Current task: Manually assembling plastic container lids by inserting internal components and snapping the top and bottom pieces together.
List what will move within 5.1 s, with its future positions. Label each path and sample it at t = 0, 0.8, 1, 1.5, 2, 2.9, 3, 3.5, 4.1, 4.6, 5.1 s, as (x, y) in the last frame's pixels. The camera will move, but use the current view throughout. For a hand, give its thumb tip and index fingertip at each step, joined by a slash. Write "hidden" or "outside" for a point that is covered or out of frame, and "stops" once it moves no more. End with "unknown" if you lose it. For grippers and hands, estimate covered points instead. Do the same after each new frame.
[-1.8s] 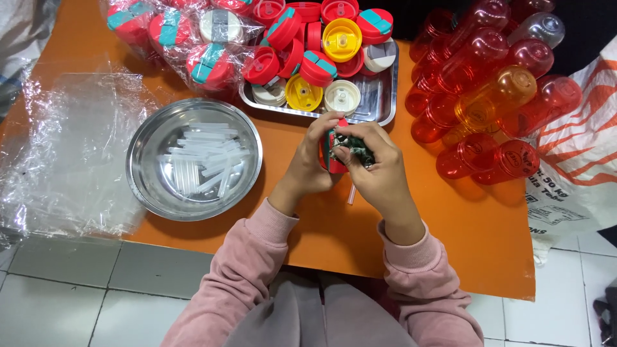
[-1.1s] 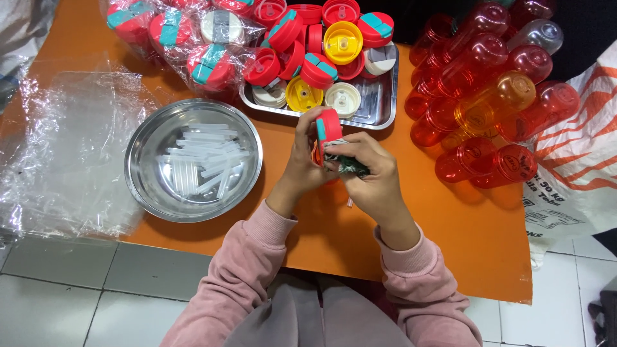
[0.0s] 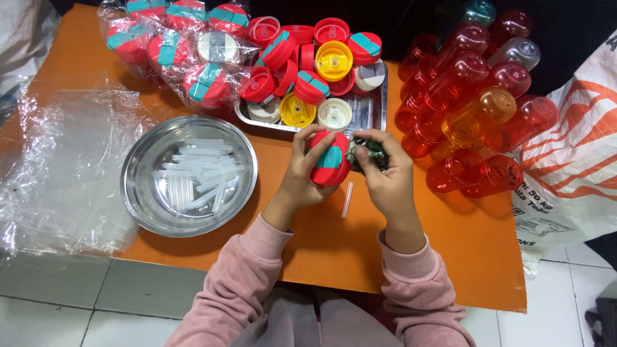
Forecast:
red lid with teal flip top: (330, 158) (312, 146) (310, 150) (303, 147) (305, 149) (310, 149) (311, 149) (303, 150) stops
green and white patterned cloth: (367, 154) (359, 158) (346, 170) hidden hidden (362, 156) (358, 159) (325, 176) (334, 179) (356, 159) (345, 169)
left hand: (342, 176)/(334, 133) (308, 178)/(297, 126) (294, 165)/(300, 116) (304, 148)/(299, 125) (308, 149)/(301, 127) (277, 164)/(305, 126) (276, 164)/(304, 128) (296, 174)/(294, 126) (305, 170)/(299, 126) (288, 167)/(299, 124) (286, 164)/(294, 127)
right hand: (355, 145)/(353, 134) (333, 158)/(343, 142) (323, 167)/(321, 148) (311, 167)/(306, 151) (312, 166)/(311, 151) (355, 155)/(354, 134) (352, 159)/(353, 136) (334, 180)/(310, 168) (345, 181)/(320, 170) (360, 168)/(350, 143) (339, 174)/(318, 161)

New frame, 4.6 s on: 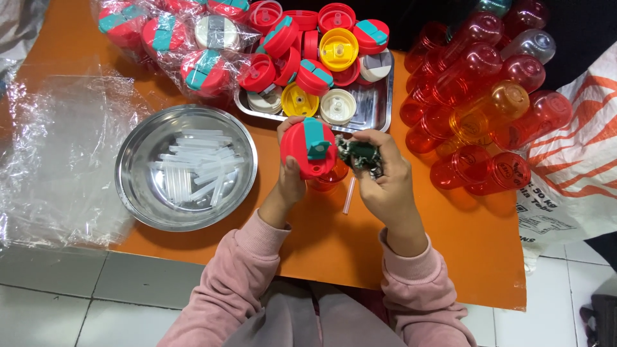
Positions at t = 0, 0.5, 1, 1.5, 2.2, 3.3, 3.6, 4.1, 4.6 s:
red lid with teal flip top: (308, 148) (305, 146) (309, 141) (312, 144) (328, 161) (323, 158) (326, 162) (305, 152) (322, 153)
green and white patterned cloth: (361, 156) (349, 166) (339, 181) (336, 183) (353, 159) (358, 156) (359, 156) (350, 185) (356, 178)
left hand: (290, 162)/(302, 117) (287, 159)/(296, 119) (334, 173)/(301, 113) (329, 170)/(302, 115) (356, 188)/(321, 136) (344, 159)/(323, 144) (353, 166)/(320, 151) (337, 148)/(287, 145) (339, 179)/(308, 145)
right hand: (364, 165)/(355, 139) (342, 170)/(321, 158) (322, 167)/(323, 151) (322, 168)/(327, 162) (349, 153)/(340, 143) (334, 155)/(336, 142) (371, 144)/(342, 142) (346, 179)/(336, 176) (350, 149)/(342, 140)

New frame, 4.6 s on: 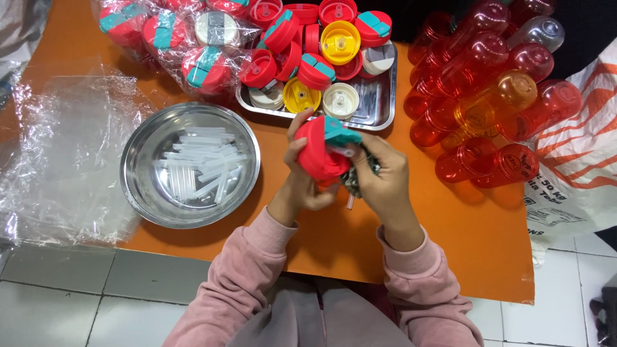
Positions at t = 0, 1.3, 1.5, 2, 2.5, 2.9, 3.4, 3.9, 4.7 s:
red lid with teal flip top: (323, 148) (310, 138) (314, 142) (320, 146) (313, 144) (310, 150) (317, 158) (317, 158) (322, 154)
green and white patterned cloth: (359, 173) (338, 155) (341, 157) (345, 160) (339, 164) (368, 159) (348, 162) (360, 155) (386, 166)
left hand: (341, 175)/(308, 140) (295, 143)/(296, 113) (304, 149)/(304, 115) (320, 153)/(315, 118) (307, 150)/(308, 116) (286, 150)/(303, 121) (294, 154)/(316, 134) (292, 157)/(313, 134) (301, 154)/(316, 131)
right hand: (351, 143)/(344, 134) (334, 171)/(323, 146) (337, 169)/(330, 154) (342, 163)/(338, 157) (337, 176)/(327, 160) (368, 165)/(352, 144) (348, 167)/(333, 152) (348, 153)/(349, 140) (379, 165)/(376, 152)

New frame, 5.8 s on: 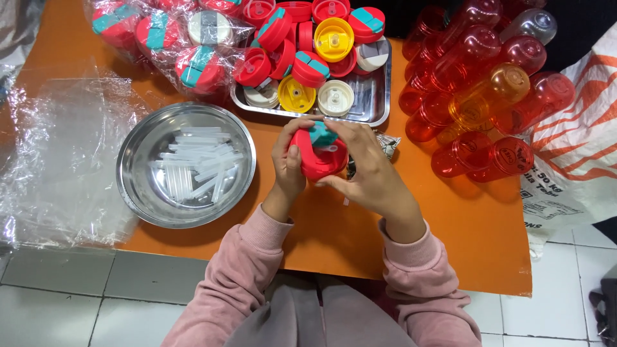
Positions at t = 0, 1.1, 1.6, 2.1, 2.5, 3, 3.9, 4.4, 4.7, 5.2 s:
red lid with teal flip top: (319, 151) (327, 154) (326, 158) (315, 146) (293, 135) (289, 122) (300, 127) (298, 140) (298, 145) (296, 148)
translucent plastic straw: (346, 200) (346, 200) (346, 200) (346, 200) (346, 199) (338, 189) (309, 155) (305, 159) (304, 163) (311, 165)
left hand: (292, 149)/(314, 125) (322, 166)/(323, 142) (321, 161)/(316, 148) (304, 139)/(300, 131) (279, 122)/(280, 118) (276, 111)/(284, 106) (271, 120)/(296, 94) (273, 147)/(301, 108) (280, 151)/(308, 117) (288, 159)/(306, 118)
right hand: (316, 181)/(325, 123) (316, 167)/(320, 137) (324, 154)/(326, 145) (330, 151)/(342, 116) (354, 196)/(346, 191) (353, 201)/(350, 190) (326, 149)/(324, 140) (322, 162)/(318, 154) (321, 164)/(315, 160) (326, 162)/(321, 159)

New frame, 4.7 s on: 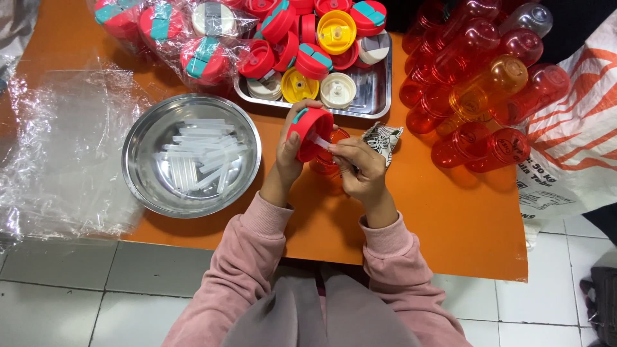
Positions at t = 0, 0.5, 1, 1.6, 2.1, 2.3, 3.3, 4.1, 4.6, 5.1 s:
red lid with teal flip top: (309, 134) (309, 137) (309, 136) (294, 121) (300, 121) (305, 124) (374, 116) (332, 133) (337, 127) (349, 134)
green and white patterned cloth: (379, 145) (379, 145) (379, 145) (379, 145) (381, 138) (377, 142) (393, 132) stops
translucent plastic straw: (327, 146) (333, 149) (338, 150) (324, 122) (330, 125) (334, 127) (358, 129) hidden hidden hidden
left hand: (294, 139)/(319, 107) (303, 146)/(318, 106) (308, 151)/(316, 108) (270, 117)/(288, 89) (276, 117)/(295, 91) (277, 121)/(299, 92) (331, 171)/(324, 99) (338, 167)/(329, 121) (343, 157)/(334, 119) (340, 162)/(349, 134)
right hand: (333, 153)/(327, 149) (338, 150)/(333, 147) (341, 149)/(335, 147) (360, 158)/(367, 149) (364, 147)/(365, 135) (370, 133)/(372, 120) (404, 126)/(389, 99) (326, 158)/(327, 131) (328, 146)/(335, 122) (342, 155)/(353, 126)

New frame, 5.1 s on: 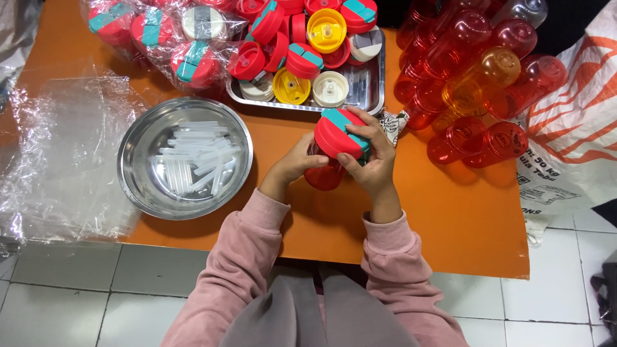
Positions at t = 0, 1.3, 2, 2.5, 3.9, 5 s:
red lid with teal flip top: (342, 134) (349, 146) (340, 138) (334, 118) (343, 140) (317, 147)
transparent red bottle: (325, 168) (330, 180) (328, 172) (330, 154) (332, 167) (318, 161)
left hand: (335, 163)/(344, 134) (328, 154)/(358, 151) (333, 166)/(345, 144) (339, 146)/(334, 124) (338, 175)/(345, 142) (315, 204)/(291, 169)
right hand: (336, 156)/(346, 126) (359, 166)/(346, 135) (357, 159)/(354, 109) (365, 132)/(391, 97) (327, 169)/(338, 126) (310, 155)/(313, 148)

